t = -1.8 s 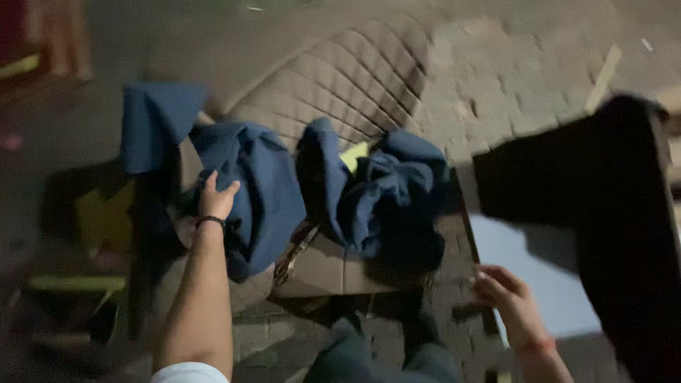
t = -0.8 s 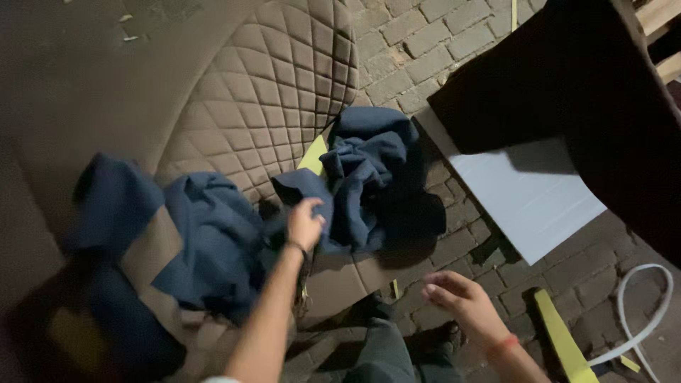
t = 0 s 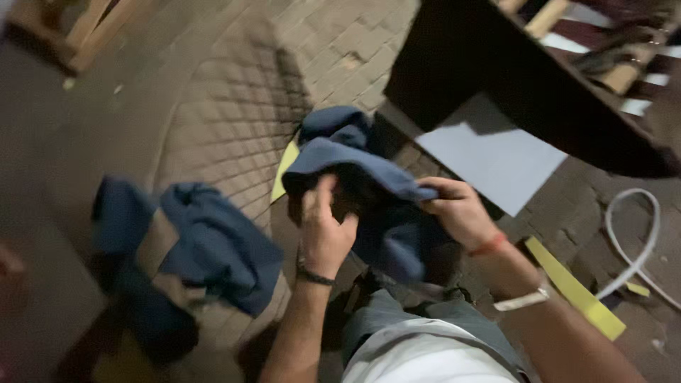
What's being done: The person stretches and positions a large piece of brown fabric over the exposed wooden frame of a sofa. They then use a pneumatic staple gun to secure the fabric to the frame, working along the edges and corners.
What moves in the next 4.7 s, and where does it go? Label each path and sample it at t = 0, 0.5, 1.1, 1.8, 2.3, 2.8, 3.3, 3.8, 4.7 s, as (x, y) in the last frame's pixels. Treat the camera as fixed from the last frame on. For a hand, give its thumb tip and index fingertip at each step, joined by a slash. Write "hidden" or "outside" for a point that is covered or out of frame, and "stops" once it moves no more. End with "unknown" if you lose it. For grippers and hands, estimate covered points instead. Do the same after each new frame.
large brown fabric with blue backing: (372, 202) (602, 273) outside outside outside outside (569, 2) outside (579, 34)
left hand: (351, 210)/(326, 181) outside outside outside outside outside (641, 65)/(616, 73) (642, 35)/(620, 27) (599, 189)/(571, 206)
right hand: (425, 207)/(413, 189) outside outside outside outside outside outside outside unknown

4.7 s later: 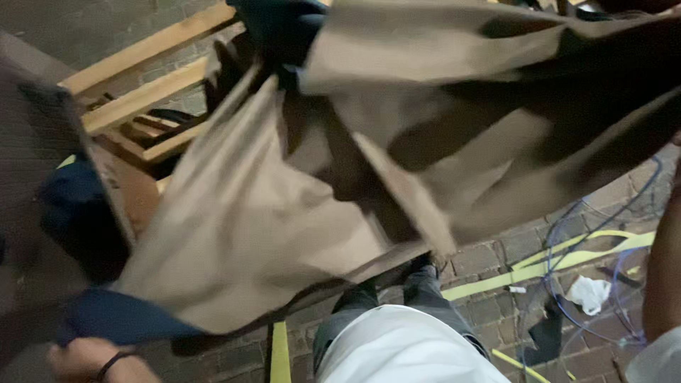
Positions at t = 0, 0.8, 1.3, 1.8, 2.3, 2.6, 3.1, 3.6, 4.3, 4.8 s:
large brown fabric with blue backing: (351, 170) (381, 152) (393, 152) (398, 144) (384, 167) (382, 175) (367, 166) (351, 151) (363, 181) (379, 141)
blue pneumatic staple gun: (418, 184) (418, 184) (418, 184) (418, 184) (418, 184) (418, 184) (418, 184) (418, 184) (475, 165) (522, 148)
left hand: (60, 340)/(56, 340) (536, 216)/(548, 185) (499, 214)/(491, 179) (523, 218)/(519, 176) (482, 211)/(467, 198) (468, 143)/(463, 123) (452, 180)/(438, 138) (320, 171)/(312, 165) (360, 270)/(345, 268) (453, 167)/(447, 156)

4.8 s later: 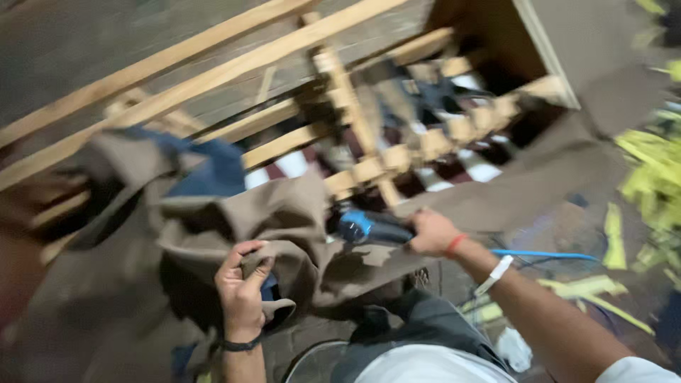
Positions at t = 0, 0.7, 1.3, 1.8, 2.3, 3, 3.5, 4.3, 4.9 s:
large brown fabric with blue backing: (170, 245) (321, 195) (300, 244) (363, 284) (435, 300) (371, 245) (386, 237) (380, 239) (377, 226)
blue pneumatic staple gun: (375, 227) (563, 60) (582, 60) stops
left hand: (269, 261)/(263, 250) (472, 227)/(470, 213) (532, 231)/(527, 206) (412, 321)/(419, 300) outside/(607, 356) (569, 203)/(572, 181) (578, 188)/(555, 194) (542, 165)/(510, 144) (539, 165)/(519, 165)
right hand: (409, 245)/(406, 232) (549, 98)/(575, 67) (439, 227)/(430, 220) outside outside (566, 194)/(556, 195) (573, 204)/(570, 192) (554, 186)/(559, 186) (565, 187)/(568, 186)

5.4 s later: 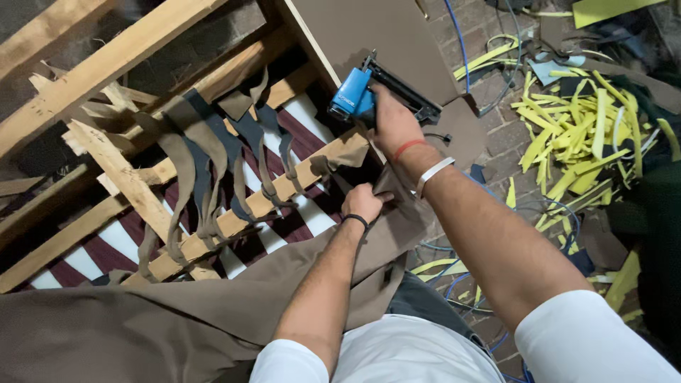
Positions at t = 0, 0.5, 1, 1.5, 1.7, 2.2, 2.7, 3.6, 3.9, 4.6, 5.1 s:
large brown fabric with blue backing: (197, 319) (205, 316) (198, 325) (202, 322) (199, 326) (187, 320) (153, 349) (176, 349) (170, 343) (179, 335) (176, 336)
blue pneumatic staple gun: (375, 98) (455, 217) (434, 221) (422, 206) (413, 195) (406, 186) (475, 238) (453, 210) (449, 208) (436, 175) (431, 175)
left hand: (394, 193)/(374, 192) (393, 190)/(381, 186) (394, 192)/(385, 187) (396, 188)/(388, 183) (394, 188)/(389, 181) (390, 187)/(386, 177) (378, 277)/(364, 265) (363, 238)/(356, 234) (324, 248)/(312, 240) (404, 217)/(393, 206) (391, 212)/(386, 207)
right hand: (367, 129)/(372, 84) (457, 242)/(461, 243) (440, 246)/(451, 242) (425, 232)/(425, 196) (409, 207)/(424, 212) (406, 200)/(417, 203) (462, 241)/(466, 242) (428, 219)/(434, 204) (420, 213)/(429, 205) (424, 196)/(439, 184) (424, 196)/(438, 181)

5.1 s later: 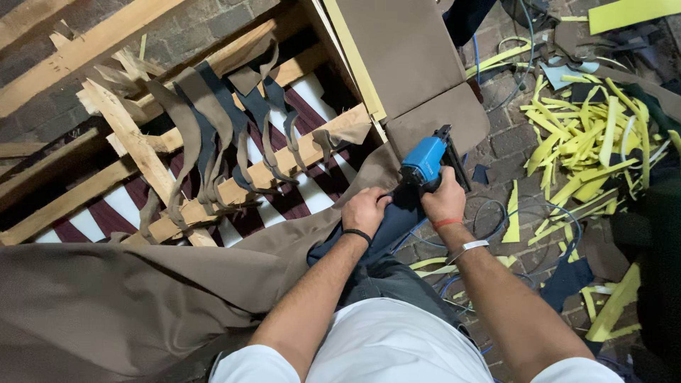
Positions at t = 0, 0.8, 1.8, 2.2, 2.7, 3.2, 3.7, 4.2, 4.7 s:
large brown fabric with blue backing: (170, 298) (180, 297) (173, 294) (165, 301) (136, 308) (125, 295) (94, 361) (107, 374) outside
blue pneumatic staple gun: (431, 162) (444, 162) (435, 214) (432, 209) (436, 188) (343, 284) (260, 367) outside outside
left hand: (390, 198)/(385, 193) (395, 198)/(389, 191) (399, 196)/(393, 193) (379, 208)/(374, 198) (266, 282)/(262, 276) (203, 300)/(203, 296) outside outside outside
right hand: (424, 185)/(438, 170) (435, 184)/(451, 172) (427, 234)/(430, 235) (423, 228)/(427, 231) (428, 204)/(429, 202) (332, 299)/(338, 296) (239, 379)/(254, 369) outside outside

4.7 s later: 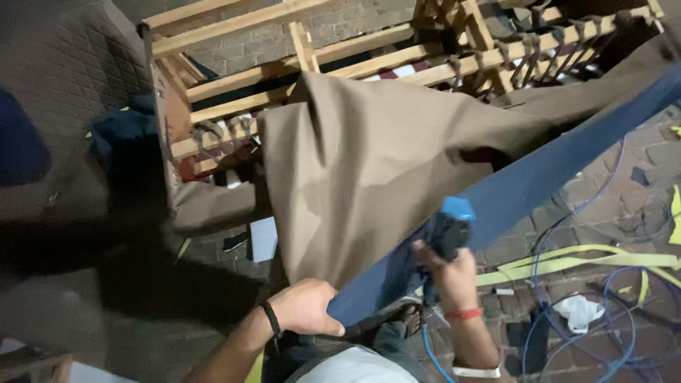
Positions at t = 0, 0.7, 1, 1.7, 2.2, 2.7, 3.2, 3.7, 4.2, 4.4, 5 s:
large brown fabric with blue backing: (383, 181) (331, 225) (331, 246) (311, 335) (284, 248) (305, 192) (299, 195) (300, 192) (304, 200) (322, 195) (428, 172)
blue pneumatic staple gun: (449, 234) (322, 288) (346, 340) (344, 336) (258, 294) (231, 262) (224, 238) (225, 246) (232, 253) (275, 266) (379, 281)
left hand: (338, 331)/(330, 315) (276, 363)/(286, 351) outside outside (188, 232)/(189, 230) (204, 215)/(205, 216) (211, 224)/(213, 225) (213, 227)/(214, 229) (208, 228)/(210, 229) (205, 219)/(202, 218) (320, 194)/(316, 187)
right hand: (417, 245)/(425, 248) (291, 310)/(306, 304) (320, 356)/(325, 357) (322, 354)/(327, 350) (239, 305)/(246, 314) (211, 275)/(225, 278) (211, 257)/(215, 256) (212, 264)/(214, 268) (216, 268)/(221, 271) (256, 275)/(261, 279) (361, 287)/(365, 292)

